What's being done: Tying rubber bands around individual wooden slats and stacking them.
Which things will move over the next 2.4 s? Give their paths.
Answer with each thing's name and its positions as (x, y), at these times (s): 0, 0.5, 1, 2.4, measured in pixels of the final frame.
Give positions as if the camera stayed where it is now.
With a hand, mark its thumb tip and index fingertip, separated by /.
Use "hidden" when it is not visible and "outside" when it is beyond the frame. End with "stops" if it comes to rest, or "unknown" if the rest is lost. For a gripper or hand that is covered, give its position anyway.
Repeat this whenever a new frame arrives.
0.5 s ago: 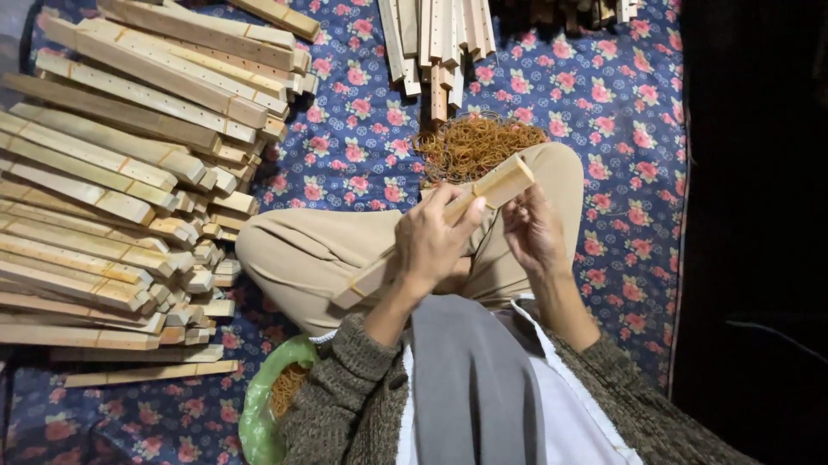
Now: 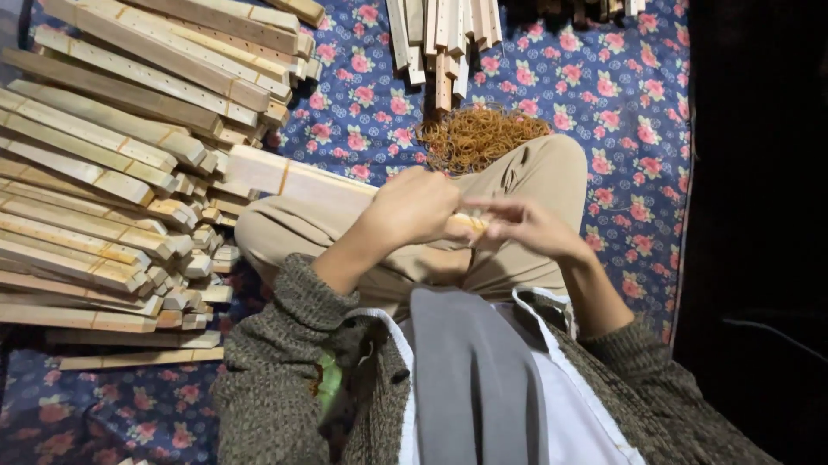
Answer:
rubber-banded bundle of wooden slats: (352, 198) (442, 134) (444, 139) (454, 148)
left hand: (469, 233)/(444, 218) (464, 167)/(441, 150) (460, 172)/(442, 147) (466, 187)/(453, 159)
right hand: (483, 233)/(466, 199) (456, 234)/(458, 234) (446, 225)/(443, 225) (446, 244)/(438, 231)

